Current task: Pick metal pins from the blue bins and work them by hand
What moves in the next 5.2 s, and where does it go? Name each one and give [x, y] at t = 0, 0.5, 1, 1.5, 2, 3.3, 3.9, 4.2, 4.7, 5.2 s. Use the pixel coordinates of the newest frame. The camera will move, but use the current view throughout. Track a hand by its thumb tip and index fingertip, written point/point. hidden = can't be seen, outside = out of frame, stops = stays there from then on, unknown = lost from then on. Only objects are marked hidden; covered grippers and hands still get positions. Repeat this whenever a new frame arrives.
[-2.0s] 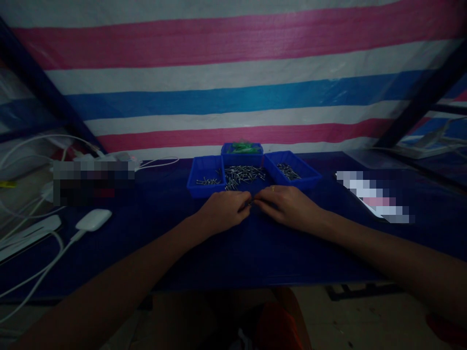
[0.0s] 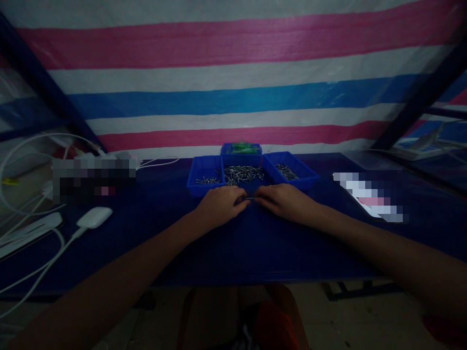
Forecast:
left hand: [248, 202]/[245, 201] [246, 201]/[244, 202] [247, 203]/[244, 204] [247, 203]/[246, 203] [247, 203]/[245, 203] [248, 205]/[247, 207] [247, 201]/[246, 202] [243, 192]/[241, 193] [222, 174]/[217, 175] [246, 209]/[241, 206]
right hand: [257, 201]/[256, 201] [258, 201]/[257, 201] [258, 201]/[256, 201] [258, 203]/[258, 204] [257, 204]/[258, 205] [255, 207]/[252, 204] [258, 196]/[256, 197] [258, 198]/[255, 198] [255, 198]/[252, 187] [252, 198]/[249, 186]

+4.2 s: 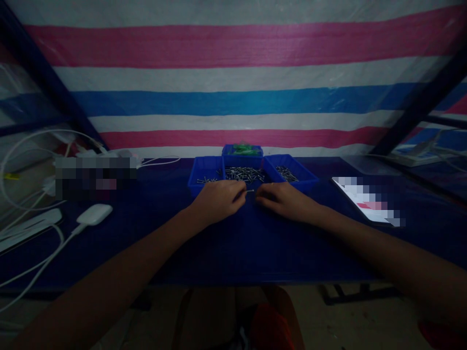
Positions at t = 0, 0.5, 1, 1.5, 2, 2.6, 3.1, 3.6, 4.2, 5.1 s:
thin metal pin: hidden hidden hidden hidden [249, 187] [253, 194] [252, 204] [251, 200] stops
left hand: [244, 193]/[241, 194] [223, 175]/[218, 175] [246, 210]/[241, 207] [246, 209]/[243, 207] [245, 210]/[242, 208] [246, 207]/[243, 204] [246, 206]/[243, 207] [248, 204]/[250, 202] [253, 201]/[257, 198] [248, 204]/[244, 204]
right hand: [259, 199]/[255, 199] [255, 200]/[252, 189] [252, 199]/[249, 187] [251, 198]/[248, 191] [258, 198]/[256, 199] [265, 200]/[258, 201] [260, 208]/[253, 207] [257, 202]/[256, 205] stops

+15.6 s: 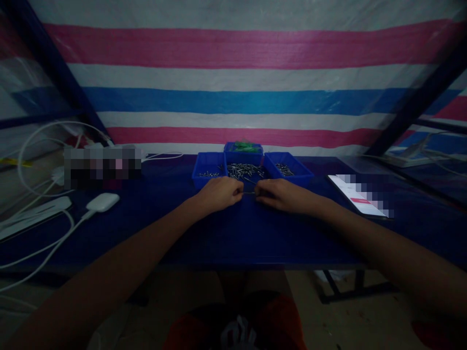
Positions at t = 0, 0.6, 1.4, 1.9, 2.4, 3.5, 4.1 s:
thin metal pin: hidden hidden hidden [249, 180] [250, 181] [250, 194] [254, 190]
left hand: [241, 195]/[240, 197] [243, 195]/[241, 194] [242, 197]/[239, 196] [242, 197]/[239, 196] [244, 198]/[240, 196] [244, 194]/[242, 195] [250, 193]/[252, 192]
right hand: [259, 201]/[258, 200] [275, 171]/[276, 168] [255, 199]/[252, 186] [254, 199]/[251, 185] [253, 196]/[251, 183] [259, 196]/[257, 198] [258, 197]/[259, 200]

